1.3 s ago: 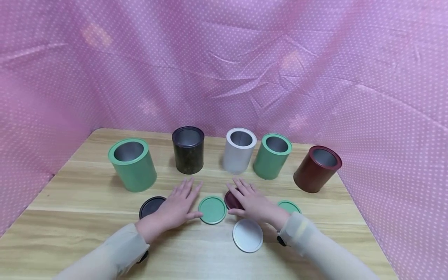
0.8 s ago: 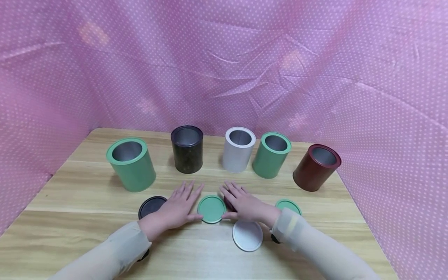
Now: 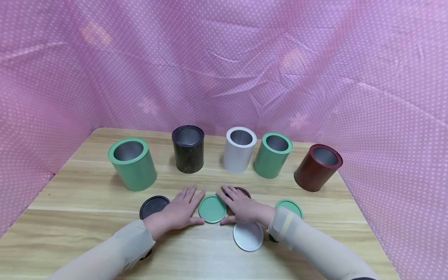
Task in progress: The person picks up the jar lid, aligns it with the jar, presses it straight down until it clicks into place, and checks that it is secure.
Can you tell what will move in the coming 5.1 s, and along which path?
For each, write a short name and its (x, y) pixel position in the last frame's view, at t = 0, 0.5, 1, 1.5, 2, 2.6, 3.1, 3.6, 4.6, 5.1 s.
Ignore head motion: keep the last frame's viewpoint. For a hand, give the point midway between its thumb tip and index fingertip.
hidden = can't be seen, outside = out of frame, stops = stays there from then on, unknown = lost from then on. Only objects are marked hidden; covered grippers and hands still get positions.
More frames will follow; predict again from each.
green round lid: (212, 209) (212, 209) (212, 209) (212, 208) (212, 207) (211, 201) (206, 193) (196, 182) (172, 167) (151, 156)
left hand: (203, 204) (205, 211) (204, 208) (202, 206) (203, 205) (201, 199) (196, 193) (184, 179) (159, 168) (140, 158)

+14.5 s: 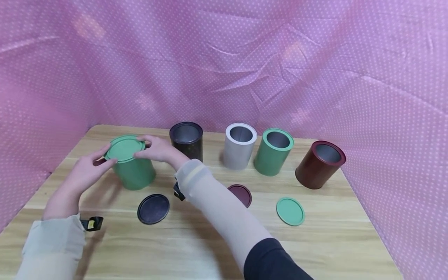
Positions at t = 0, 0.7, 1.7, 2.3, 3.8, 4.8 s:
left hand: (112, 149) (107, 145) (106, 171) (110, 192) (141, 213) (143, 215)
right hand: (132, 146) (131, 142) (149, 165) (156, 181) (159, 205) (158, 208)

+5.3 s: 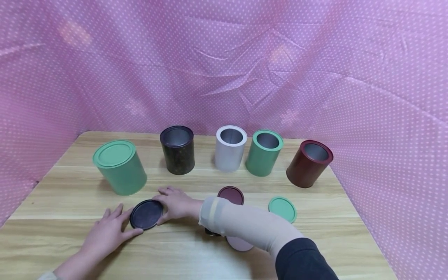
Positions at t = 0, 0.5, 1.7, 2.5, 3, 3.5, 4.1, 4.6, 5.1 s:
black round lid: (146, 215) (148, 214) (167, 180) (175, 158) (176, 146) (177, 140) (177, 137) stops
left hand: (136, 219) (138, 218) (154, 182) (163, 159) (165, 147) (164, 139) (164, 135) stops
right hand: (152, 210) (154, 210) (173, 176) (184, 155) (183, 144) (182, 138) stops

